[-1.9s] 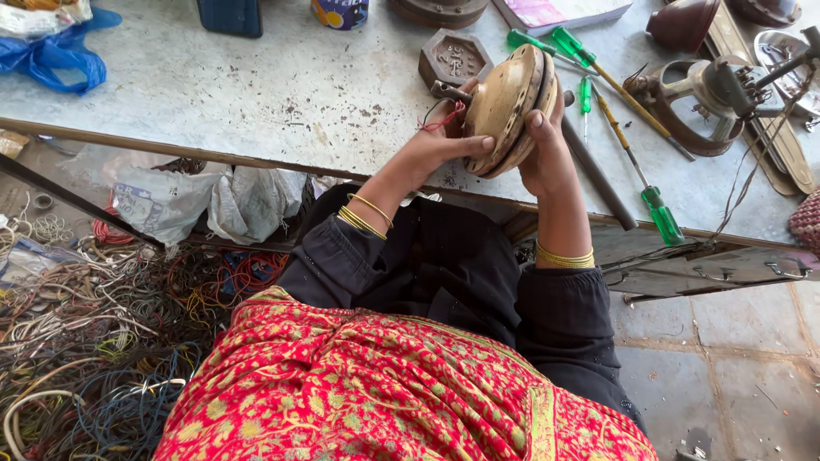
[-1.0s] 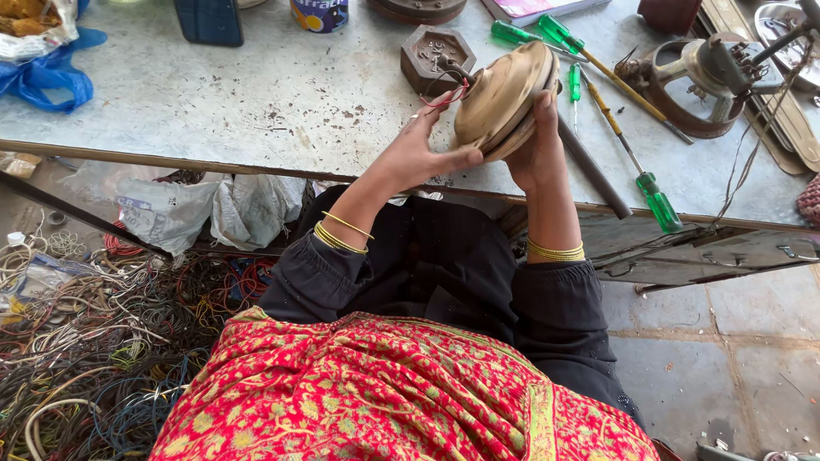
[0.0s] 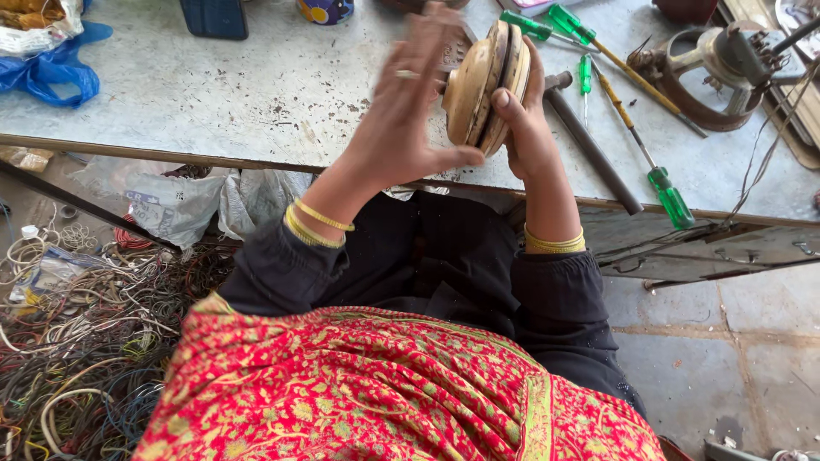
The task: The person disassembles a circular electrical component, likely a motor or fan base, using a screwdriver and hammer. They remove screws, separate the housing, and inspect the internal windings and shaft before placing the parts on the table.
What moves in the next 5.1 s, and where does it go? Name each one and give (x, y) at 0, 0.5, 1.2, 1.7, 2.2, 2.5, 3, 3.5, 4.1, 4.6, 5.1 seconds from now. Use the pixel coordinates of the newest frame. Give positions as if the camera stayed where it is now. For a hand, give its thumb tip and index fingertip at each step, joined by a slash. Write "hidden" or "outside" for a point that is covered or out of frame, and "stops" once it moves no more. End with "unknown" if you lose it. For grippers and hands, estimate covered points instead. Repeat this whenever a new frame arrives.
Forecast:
cream round motor cover: (471, 87) (490, 91) (484, 95) (479, 90) (480, 89) (481, 87) (471, 88) (472, 92) (476, 95) (472, 97) (481, 92)
fan motor body with windings and shaft: (509, 90) (518, 93) (513, 96) (514, 92) (517, 94) (516, 91) (507, 94) (507, 99) (508, 105) (502, 108) (511, 103)
long green-handled screwdriver with yellow sleeve: (641, 143) (641, 143) (641, 143) (641, 143) (641, 143) (641, 143) (641, 149) (669, 151) (671, 213) (685, 217) (679, 173)
left hand: (481, 164)/(438, 30) (485, 161)/(517, 18) (484, 169)/(500, 27) (469, 171)/(471, 26) (480, 171)/(463, 36) (468, 154)/(459, 45) (468, 165)/(455, 50) (469, 164)/(449, 52) (493, 155)/(493, 34) (492, 149)/(502, 50) (504, 139)/(512, 43)
right hand: (502, 97)/(526, 41) (502, 109)/(527, 40) (500, 127)/(521, 41) (512, 106)/(526, 32) (521, 123)/(531, 72) (532, 148)/(548, 113) (645, 172)/(670, 159) (689, 192)/(708, 193) (734, 280)/(759, 262) (757, 287)/(776, 245) (772, 250)/(783, 193)

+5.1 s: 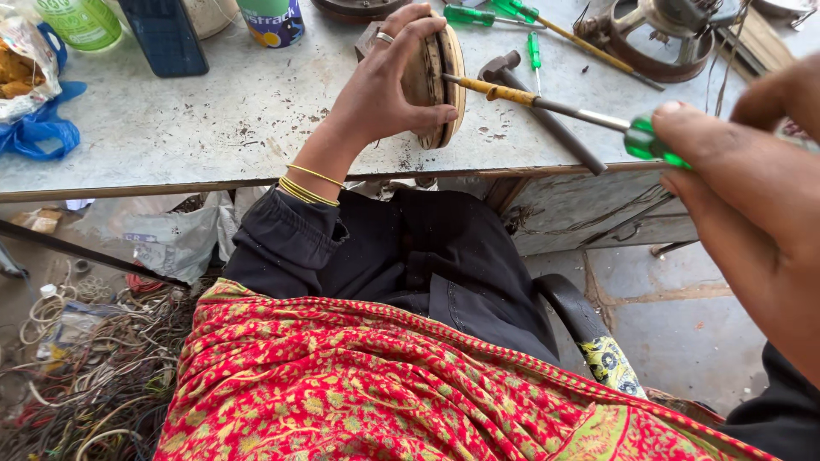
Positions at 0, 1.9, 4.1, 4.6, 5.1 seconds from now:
cream round motor cover: (422, 79) (417, 77) hidden hidden (420, 137)
fan motor body with windings and shaft: (452, 85) (443, 85) (446, 127) stops
long green-handled screwdriver with yellow sleeve: (577, 113) (498, 23) hidden hidden hidden
dark metal hammer: (545, 115) (545, 115) hidden hidden (616, 102)
right hand: (677, 169)/(665, 111) (586, 61)/(610, 21) outside outside (625, 153)/(638, 95)

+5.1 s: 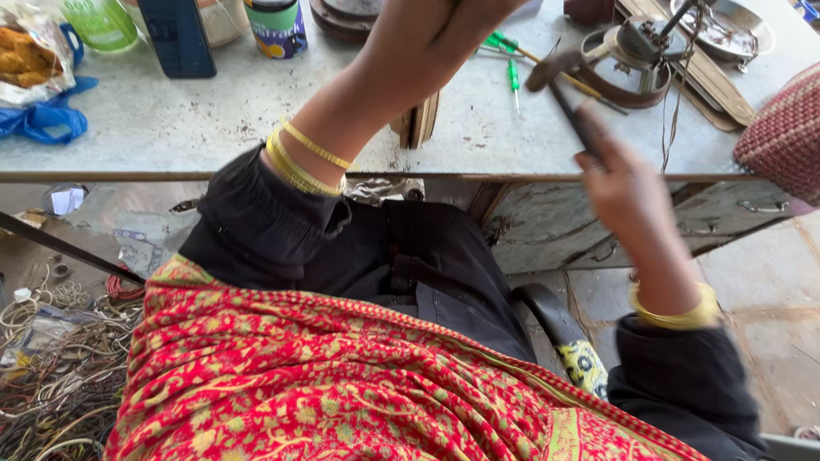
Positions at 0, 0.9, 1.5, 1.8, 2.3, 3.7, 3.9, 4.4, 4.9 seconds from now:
cream round motor cover: (402, 125) (402, 125) (412, 89) (405, 84) (379, 105) (366, 102) (364, 104) (353, 102) (364, 110)
fan motor body with windings and shaft: (427, 119) (434, 103) (436, 98) (434, 95) (412, 107) (400, 96) (398, 98) (389, 91) (400, 102)
long green-handled screwdriver with yellow sleeve: hidden outside (523, 46) (553, 68) (597, 100) (513, 100) (523, 94) (516, 83) (516, 83)
dark metal hammer: (573, 115) (465, 54) stops
left hand: (504, 12)/(508, 9) (564, 40)/outside (435, 120)/(423, 34) (427, 130)/(418, 38) (404, 144)/(379, 58) (394, 132)/(357, 62) (391, 136)/(355, 63) (387, 142)/(345, 59) (402, 155)/(353, 67)
right hand: (581, 159)/(591, 110) (683, 54)/outside (720, 62)/(748, 22) unknown

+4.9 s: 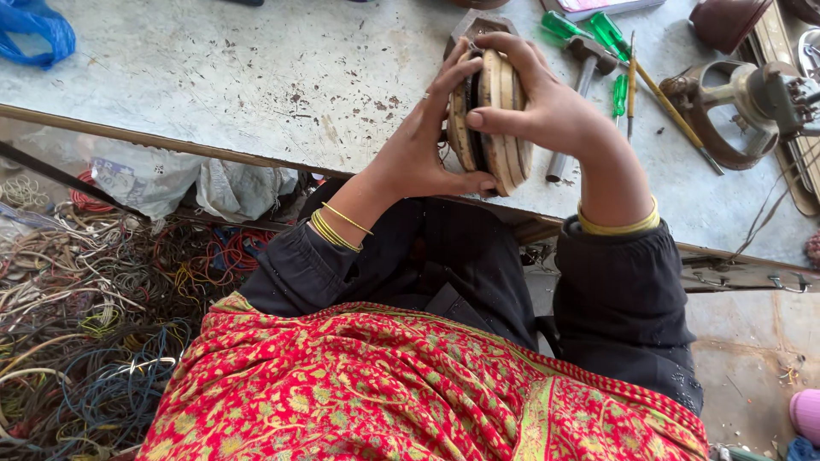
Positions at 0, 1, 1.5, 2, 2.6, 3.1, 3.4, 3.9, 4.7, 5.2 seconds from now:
cream round motor cover: (461, 118) (540, 148) (511, 144) (535, 143) (569, 138) (575, 154) (570, 154) (556, 150) (557, 146) (552, 134)
fan motor body with windings and shaft: (505, 118) (578, 149) (568, 158) (584, 160) (612, 151) (611, 157) (608, 159) (600, 161) (594, 157) (584, 156)
left hand: (493, 186)/(471, 66) (530, 219)/(580, 96) (511, 218)/(543, 94) (500, 209)/(513, 108) (553, 237)/(586, 98) (551, 219)/(639, 111) (543, 212)/(624, 111) (534, 217)/(607, 98) (530, 208)/(607, 102) (526, 185)/(571, 107)
right hand: (476, 125)/(487, 34) (543, 192)/(587, 97) (531, 202)/(569, 111) (568, 188)/(600, 98) (596, 175)/(629, 95) (592, 176)/(625, 93) (586, 180)/(625, 91) (579, 182)/(618, 89) (573, 178)/(612, 92) (565, 161)/(616, 89)

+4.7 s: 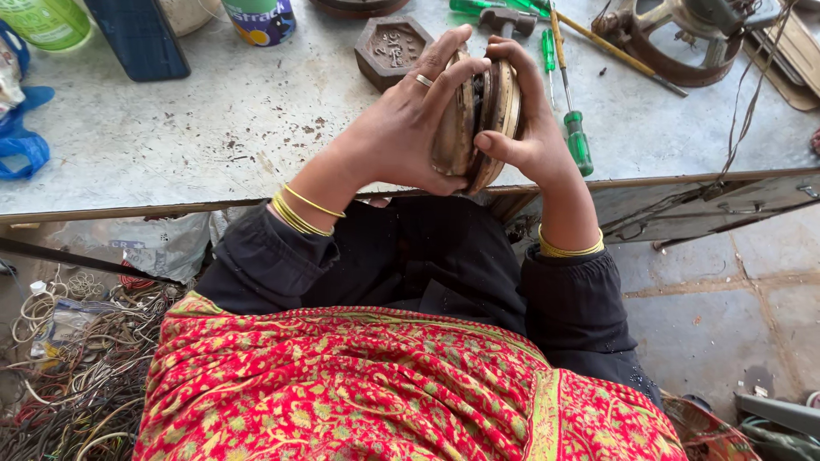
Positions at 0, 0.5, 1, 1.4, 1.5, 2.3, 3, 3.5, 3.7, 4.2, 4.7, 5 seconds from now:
cream round motor cover: (455, 118) (450, 108) (442, 104) (446, 103) (446, 103) (451, 99) (465, 100) (465, 100) (463, 99) (438, 89) (387, 74) (358, 71)
fan motor body with windings and shaft: (497, 118) (492, 119) (489, 112) (490, 110) (490, 110) (493, 113) (506, 110) (509, 108) (510, 105) (479, 110) (476, 110) (481, 120)
left hand: (459, 184)/(481, 62) (450, 163)/(450, 77) (431, 165)/(398, 103) (437, 169)/(396, 112) (439, 174)/(397, 113) (452, 157)/(420, 79) (456, 137)/(424, 56) (469, 177)/(430, 65) (466, 172)/(435, 74) (442, 146)/(422, 92) (386, 118)/(381, 79) (340, 98)/(362, 79)
right hand: (480, 143)/(500, 51) (470, 129)/(505, 46) (466, 121)/(504, 43) (465, 117)/(506, 35) (465, 118)/(507, 36) (478, 119)/(506, 35) (494, 114)/(517, 33) (495, 115)/(516, 36) (494, 115)/(517, 35) (468, 110)/(498, 28) (493, 102)/(514, 29) (527, 105)/(552, 61)

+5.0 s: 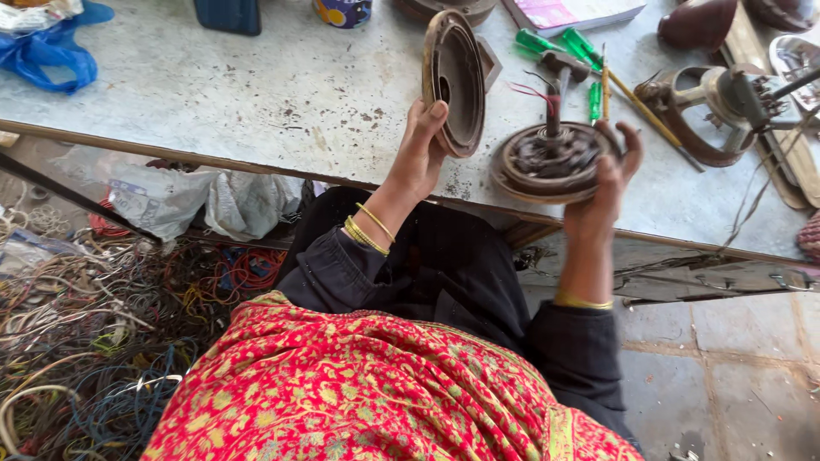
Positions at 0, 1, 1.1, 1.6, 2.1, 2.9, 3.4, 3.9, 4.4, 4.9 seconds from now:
cream round motor cover: (454, 85) (427, 87) (426, 86) (426, 85) (419, 82) (413, 81) (407, 80) (399, 80) (394, 71) (387, 62)
fan motor body with windings and shaft: (555, 159) (516, 160) stops
left hand: (437, 105)/(447, 92) (384, 97)/(424, 81) (385, 97)/(423, 82) (383, 97)/(418, 81) (375, 97)/(416, 80) (369, 101)/(408, 86) (363, 104)/(408, 88) (358, 105)/(415, 84) (384, 94)/(422, 81) (405, 93)/(422, 94)
right hand: (605, 157)/(629, 124) (607, 166)/(594, 135) (603, 166)/(593, 137) (597, 164)/(590, 138) (594, 166)/(591, 143) stops

